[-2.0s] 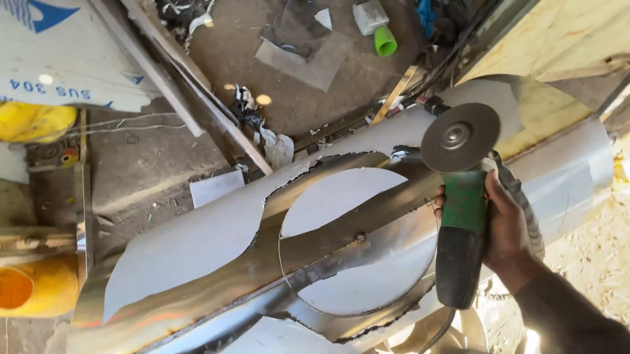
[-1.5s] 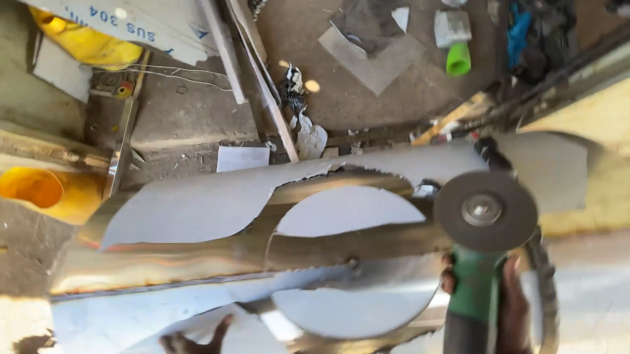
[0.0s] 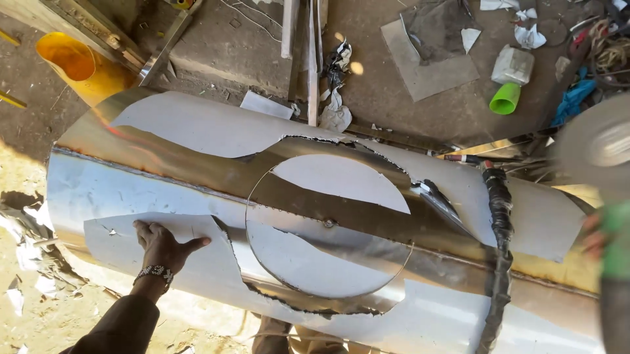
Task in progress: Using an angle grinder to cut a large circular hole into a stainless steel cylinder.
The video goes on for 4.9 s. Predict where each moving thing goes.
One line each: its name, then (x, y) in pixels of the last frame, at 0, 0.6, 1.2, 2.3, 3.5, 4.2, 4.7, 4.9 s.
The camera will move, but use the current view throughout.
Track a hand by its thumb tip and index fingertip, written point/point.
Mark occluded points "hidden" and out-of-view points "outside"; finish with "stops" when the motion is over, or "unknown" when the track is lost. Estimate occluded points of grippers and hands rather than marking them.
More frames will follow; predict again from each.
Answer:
green and black angle grinder: hidden (469, 301) (454, 285) (459, 271) (457, 273) (453, 280) (452, 261) (453, 256)
left hand: (208, 241)/(145, 225) (207, 239)/(144, 224) (207, 240)/(145, 226) (207, 241)/(150, 229) (227, 156)/(231, 142) (220, 160)/(231, 146) stops

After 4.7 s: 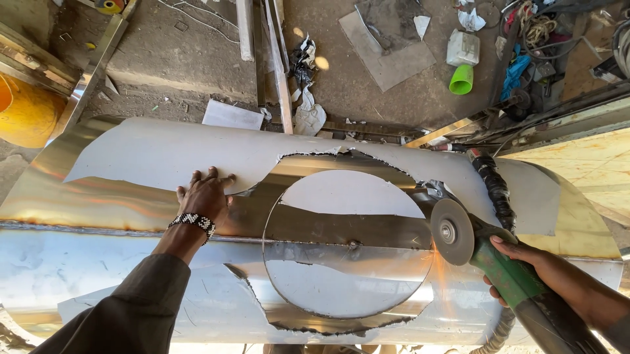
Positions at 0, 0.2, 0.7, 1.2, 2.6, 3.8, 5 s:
green and black angle grinder: (505, 272) (504, 266) (501, 260) (496, 251) (479, 216) (466, 203) (449, 187)
left hand: (226, 201)/(234, 181) (226, 201)/(234, 181) (227, 202)/(234, 182) (226, 202)/(234, 182) (221, 202)/(233, 182) (216, 210)/(232, 187) (221, 209)/(233, 187)
right hand: (490, 238)/(479, 268) (490, 233)/(480, 263) (484, 227)/(475, 257) (479, 218)/(475, 244) (458, 191)/(458, 205) (439, 183)/(437, 193) (421, 173)/(421, 177)

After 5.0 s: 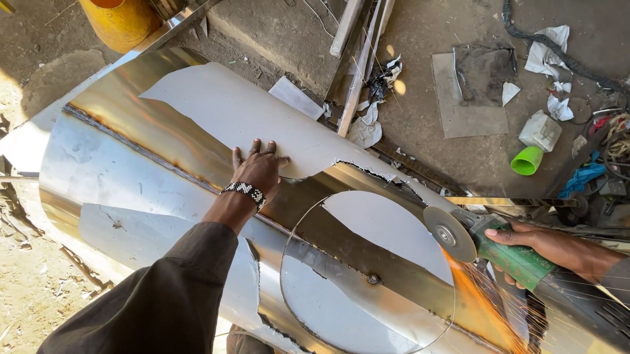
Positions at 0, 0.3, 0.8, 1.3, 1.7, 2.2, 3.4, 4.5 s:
green and black angle grinder: (514, 259) (509, 252) (501, 243) (497, 238) (506, 249) outside outside (519, 338)
left hand: (271, 179)/(289, 164) (270, 177)/(289, 163) (268, 176)/(289, 164) (265, 180)/(289, 164) (273, 183)/(289, 163) (274, 192)/(288, 170) (268, 192)/(287, 165) (265, 182)/(289, 158)
right hand: (490, 232)/(483, 236) (486, 228)/(475, 229) (479, 218)/(483, 215) (466, 216)/(484, 195) (487, 226)/(492, 229) outside outside (518, 305)/(499, 312)

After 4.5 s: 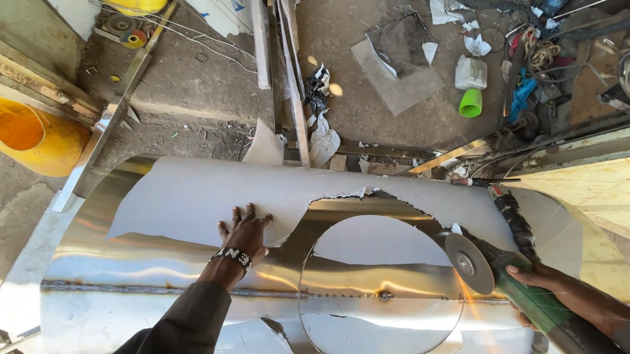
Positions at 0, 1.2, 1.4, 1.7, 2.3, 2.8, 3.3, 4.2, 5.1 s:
green and black angle grinder: (523, 292) (504, 251) (502, 246) (493, 238) (474, 228) (550, 319) outside (537, 329) (525, 295)
right hand: (510, 266)/(499, 274) (478, 230)/(488, 212) (474, 230)/(482, 207) (467, 223)/(463, 199) (443, 220)/(448, 187) (541, 284)/(529, 312) (542, 329)/outside (525, 298)/(512, 303) (506, 265)/(494, 274)

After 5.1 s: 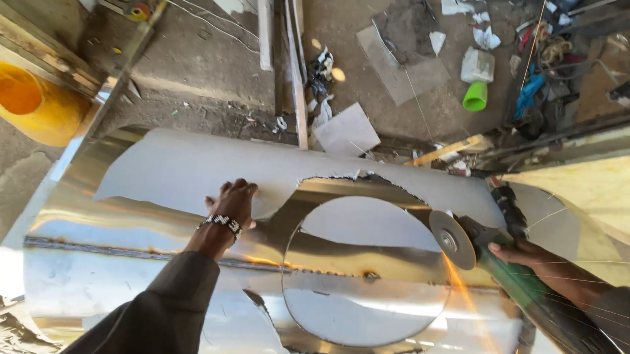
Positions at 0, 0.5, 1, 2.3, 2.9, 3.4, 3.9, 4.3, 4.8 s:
green and black angle grinder: (508, 272) (498, 246) (484, 223) (533, 316) (524, 350) (523, 326) (514, 299) (507, 281) (497, 250)
right hand: (491, 242)/(479, 252) (476, 222)/(464, 217) (460, 205)/(461, 188) (535, 284)/(511, 309) (527, 317)/(504, 333) (514, 292)/(497, 308) (503, 270)/(490, 270) (493, 252)/(484, 250) (478, 227)/(467, 226)

